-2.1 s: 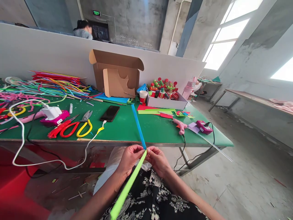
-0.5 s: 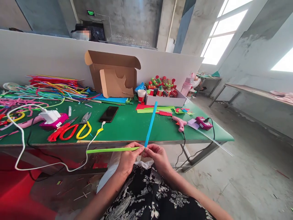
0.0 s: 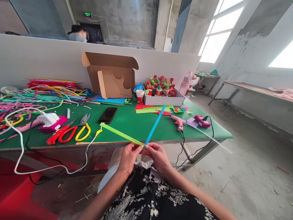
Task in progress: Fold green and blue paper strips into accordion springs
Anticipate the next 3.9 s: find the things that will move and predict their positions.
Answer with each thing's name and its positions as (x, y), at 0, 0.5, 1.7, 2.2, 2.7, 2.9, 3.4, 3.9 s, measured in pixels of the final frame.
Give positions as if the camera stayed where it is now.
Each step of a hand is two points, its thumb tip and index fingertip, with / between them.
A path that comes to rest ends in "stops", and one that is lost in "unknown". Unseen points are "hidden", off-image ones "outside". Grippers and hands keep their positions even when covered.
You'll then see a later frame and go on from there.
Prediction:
joined green and blue paper strips: (145, 145) (145, 145) (143, 130) (141, 99) (144, 95) (146, 97) (147, 99) (149, 99)
left hand: (146, 145)/(144, 146) (145, 145)/(143, 146) (145, 130)/(143, 133) (143, 99)/(140, 102) (145, 95)/(143, 99) (147, 96)/(145, 99) (145, 100)/(144, 103) (143, 101)/(143, 105)
right hand: (145, 145)/(145, 147) (146, 145)/(147, 148) (142, 130)/(145, 133) (140, 98)/(142, 101) (143, 95)/(144, 99) (145, 96)/(146, 100) (147, 97)/(149, 102) (149, 97)/(150, 101)

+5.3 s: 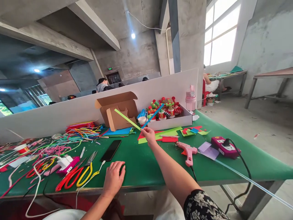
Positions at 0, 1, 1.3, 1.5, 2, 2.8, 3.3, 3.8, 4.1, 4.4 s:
joined green and blue paper strips: (141, 130) (130, 140) stops
left hand: (123, 165)/(125, 163) (130, 142)/(131, 143) (129, 140)/(131, 142) (129, 141)/(130, 142) (131, 141)/(132, 143) (130, 141)/(132, 143) (130, 141)/(131, 142) (130, 142)/(130, 143) stops
right hand: (140, 128)/(142, 131) (128, 140)/(132, 141) (128, 140)/(132, 142) (128, 141)/(132, 142) (131, 140)/(134, 142) (129, 141)/(132, 142) stops

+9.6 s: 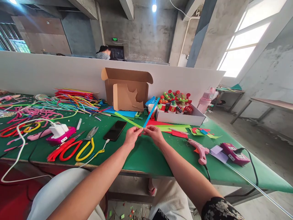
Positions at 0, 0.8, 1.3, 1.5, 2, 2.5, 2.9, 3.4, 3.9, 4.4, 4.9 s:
left hand: (145, 128)/(143, 130) (146, 129)/(144, 133) (146, 132)/(144, 135) (147, 132)/(144, 135) (145, 128)/(142, 130) (147, 130)/(144, 132) (148, 129)/(144, 134) (147, 131)/(144, 135) (148, 131)/(144, 135) (146, 130)/(144, 136) (146, 130)/(144, 131)
right hand: (143, 129)/(145, 129) (145, 126)/(146, 129) (168, 116)/(166, 117) (174, 115)/(172, 117) (167, 121)/(159, 121) (146, 130)/(147, 131) stops

